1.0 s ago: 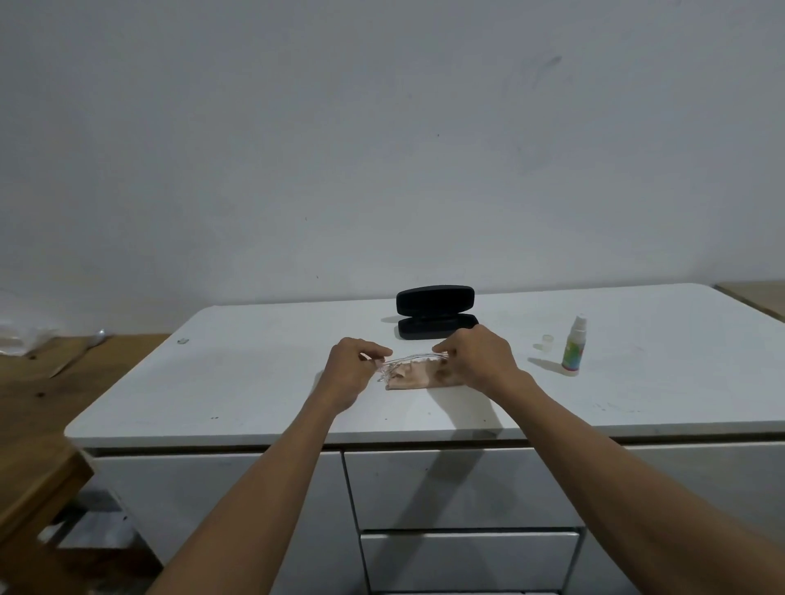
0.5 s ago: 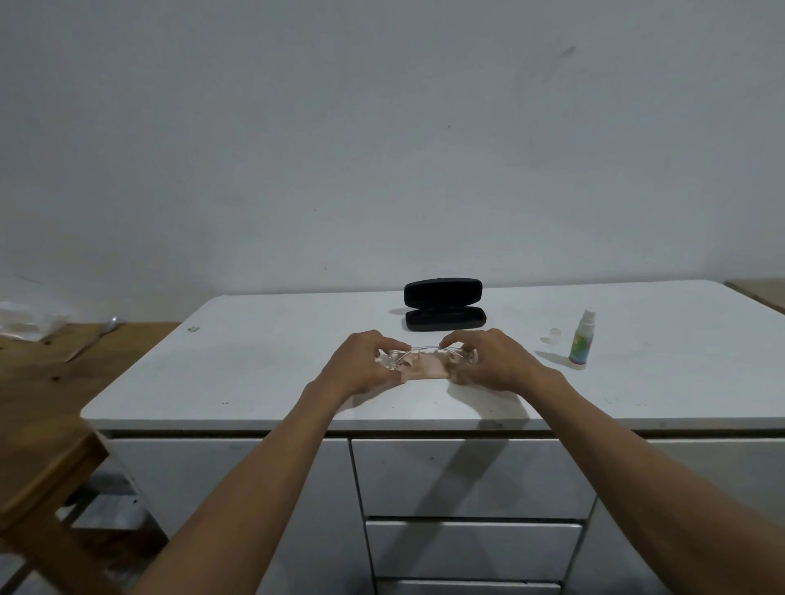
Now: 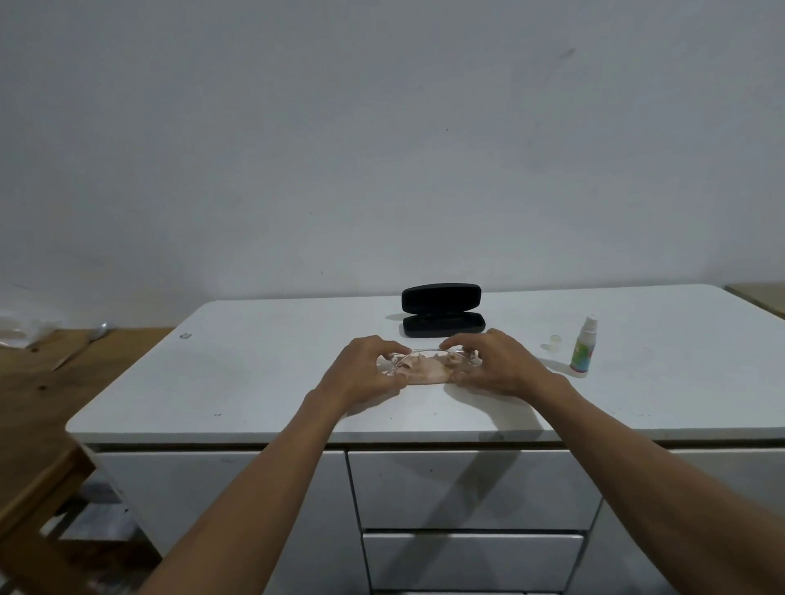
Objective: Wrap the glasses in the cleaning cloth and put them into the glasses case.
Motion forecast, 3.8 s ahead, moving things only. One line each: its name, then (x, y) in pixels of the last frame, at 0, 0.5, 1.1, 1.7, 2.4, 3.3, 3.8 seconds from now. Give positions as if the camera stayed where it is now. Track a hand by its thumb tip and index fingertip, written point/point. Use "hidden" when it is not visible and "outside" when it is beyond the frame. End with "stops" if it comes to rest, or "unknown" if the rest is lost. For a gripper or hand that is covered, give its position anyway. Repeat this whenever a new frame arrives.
clear-framed glasses: (428, 359) (437, 308) (439, 313) (437, 314) (442, 313) hidden hidden
beige cleaning cloth: (428, 373) (438, 317) (437, 323) (438, 322) (441, 320) hidden hidden
black glasses case: (443, 312) (443, 312) (443, 312) (443, 312) (442, 314) (441, 324) (427, 298)
left hand: (404, 378)/(413, 354) (415, 324)/(422, 304) (413, 326)/(420, 310) (413, 324)/(417, 313) (429, 288)/(421, 297) (421, 336)/(416, 319) (405, 311)/(402, 295)
right hand: (450, 377)/(441, 347) (463, 324)/(448, 298) (465, 322)/(450, 307) (466, 320)/(449, 306) (462, 290)/(462, 295) (462, 334)/(466, 318) (445, 303)/(448, 290)

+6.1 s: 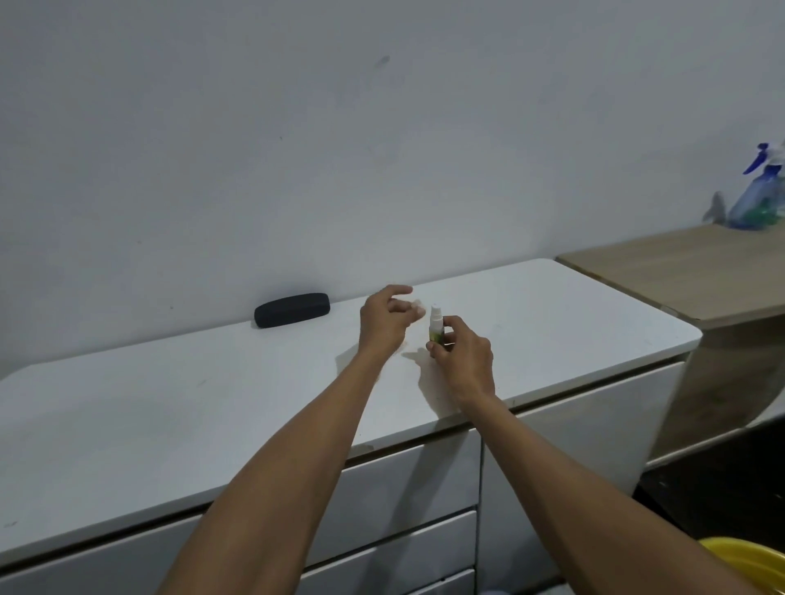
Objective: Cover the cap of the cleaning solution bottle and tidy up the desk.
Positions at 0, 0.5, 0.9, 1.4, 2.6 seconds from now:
small spray bottle with green label: (437, 331) (437, 332) (435, 331) (436, 329) (343, 284)
small clear bottle cap: (418, 307) (425, 295) (434, 308) (436, 309) (341, 267)
left hand: (421, 314)/(414, 298) (427, 301)/(425, 289) (435, 317)/(436, 302) (378, 330)/(359, 316) (343, 340)/(305, 328)
right hand: (432, 343)/(437, 326) (430, 342)/(437, 325) (431, 341)/(438, 327) (432, 342)/(440, 325) (338, 294)/(347, 288)

